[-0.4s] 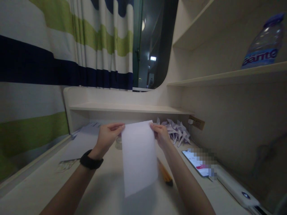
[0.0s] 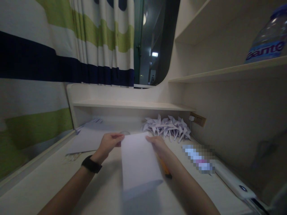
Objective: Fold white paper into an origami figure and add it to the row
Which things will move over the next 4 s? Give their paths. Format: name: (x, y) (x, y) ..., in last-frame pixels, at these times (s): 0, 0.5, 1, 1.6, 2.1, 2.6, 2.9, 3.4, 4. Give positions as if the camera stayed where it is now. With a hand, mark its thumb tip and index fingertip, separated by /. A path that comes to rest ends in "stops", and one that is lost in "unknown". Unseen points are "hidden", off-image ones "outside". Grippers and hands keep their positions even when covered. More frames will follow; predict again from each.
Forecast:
white paper sheet: (140, 161) (132, 168) (134, 170) (133, 170) (132, 173) (132, 175) (132, 169) (134, 165) (134, 165)
left hand: (126, 136)/(125, 137) (124, 146)/(122, 148) (124, 147)/(124, 148) (124, 146)/(124, 148) (124, 147)/(124, 149) (125, 148)/(125, 149) (124, 145)/(124, 146) (124, 146)/(123, 150) (124, 147)/(123, 151)
right hand: (145, 138)/(146, 143) (141, 150)/(143, 151) (144, 146)/(145, 148) (142, 145)/(147, 152) (141, 146)/(146, 151) (144, 143)/(147, 151) (141, 147)/(147, 153) (143, 146)/(145, 150) (143, 145)/(146, 150)

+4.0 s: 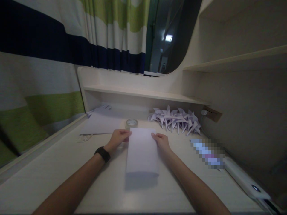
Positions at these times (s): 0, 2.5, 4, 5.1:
white paper sheet: (143, 151) (139, 144) (135, 140) (133, 140)
left hand: (134, 133)/(132, 137) (127, 128)/(126, 130) (123, 127)/(121, 129) (121, 127)/(118, 129)
right hand: (152, 134)/(154, 139) (148, 137)/(150, 142) (145, 142)/(149, 148) (144, 144)/(147, 151)

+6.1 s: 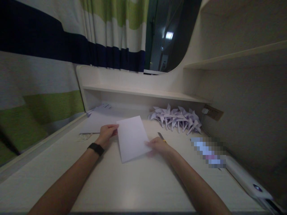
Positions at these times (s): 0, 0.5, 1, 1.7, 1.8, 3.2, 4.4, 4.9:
white paper sheet: (134, 139) (136, 140) (139, 160) (138, 175) (139, 175) (135, 171) (141, 169) (147, 165)
left hand: (120, 126)/(118, 127) (123, 128)/(121, 129) (122, 125)/(124, 135) (139, 152)/(136, 155) (140, 153)/(136, 157) (135, 151)/(133, 154) (135, 150)/(133, 154) (124, 148)/(123, 151)
right hand: (144, 142)/(147, 149) (146, 137)/(145, 143) (149, 144)/(149, 147) (146, 156)/(148, 159) (146, 156)/(147, 159) (150, 152)/(149, 155) (145, 148)/(142, 149) (152, 145)/(150, 147)

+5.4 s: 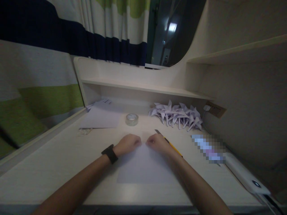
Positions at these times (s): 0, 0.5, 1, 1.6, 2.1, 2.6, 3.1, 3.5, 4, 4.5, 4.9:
white paper sheet: (145, 162) (141, 166) (134, 156) (135, 160) (143, 159) (145, 153) (137, 154) (138, 147) (139, 150) (142, 132) (141, 152)
left hand: (140, 143)/(139, 146) (139, 144)/(138, 147) (131, 138)/(129, 142) (136, 142)/(137, 144) (132, 142)/(131, 145) (129, 133)/(125, 137) (128, 137)/(125, 141) (128, 132)/(123, 137) (131, 133)/(126, 138) (116, 132)/(122, 129) (112, 165)/(117, 166)
right hand: (149, 143)/(146, 145) (150, 147)/(148, 149) (158, 136)/(157, 138) (145, 143)/(142, 143) (148, 141)/(146, 142) (153, 138)/(150, 139) (155, 140)/(154, 142) (155, 131)/(155, 132) (153, 139)/(154, 140) (166, 138)/(164, 134) (165, 168)/(162, 170)

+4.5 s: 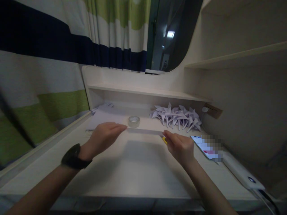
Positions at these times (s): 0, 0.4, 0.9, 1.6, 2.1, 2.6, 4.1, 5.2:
white paper sheet: (144, 132) (143, 151) (144, 152) stops
left hand: (121, 132)/(126, 130) (117, 162)/(121, 164) (133, 167)/(141, 158) (141, 176)/(147, 162) (140, 176)/(147, 167) (140, 176)/(146, 168) (143, 164)/(141, 167) (116, 166)/(114, 170)
right hand: (165, 137)/(164, 134) (165, 166)/(163, 168) (151, 175)/(145, 161) (152, 180)/(145, 168) (147, 166)/(149, 166) (157, 168)/(160, 169) (158, 178)/(153, 170) (159, 178)/(153, 170)

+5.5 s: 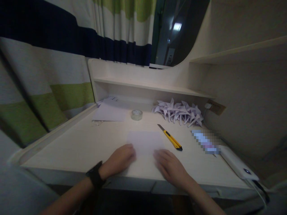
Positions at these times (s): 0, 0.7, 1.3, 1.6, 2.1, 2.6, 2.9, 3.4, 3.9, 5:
yellow utility knife: (170, 138) (170, 138) (170, 138) (169, 135) (172, 132) (173, 136) (168, 133) stops
left hand: (133, 155)/(132, 160) (127, 154)/(125, 155) (145, 139)/(143, 137) (149, 136)/(148, 133) (147, 136)/(147, 133) (147, 136)/(146, 136) (147, 136)/(148, 132) (146, 136)/(148, 133) (147, 136)/(147, 134) (143, 135)/(146, 131)
right hand: (158, 164)/(153, 157) (158, 164)/(153, 157) (164, 146)/(161, 141) (166, 134)/(169, 133) (169, 130)/(169, 129) (166, 128)/(167, 130) (162, 125)/(162, 125) (164, 126)/(164, 126) stops

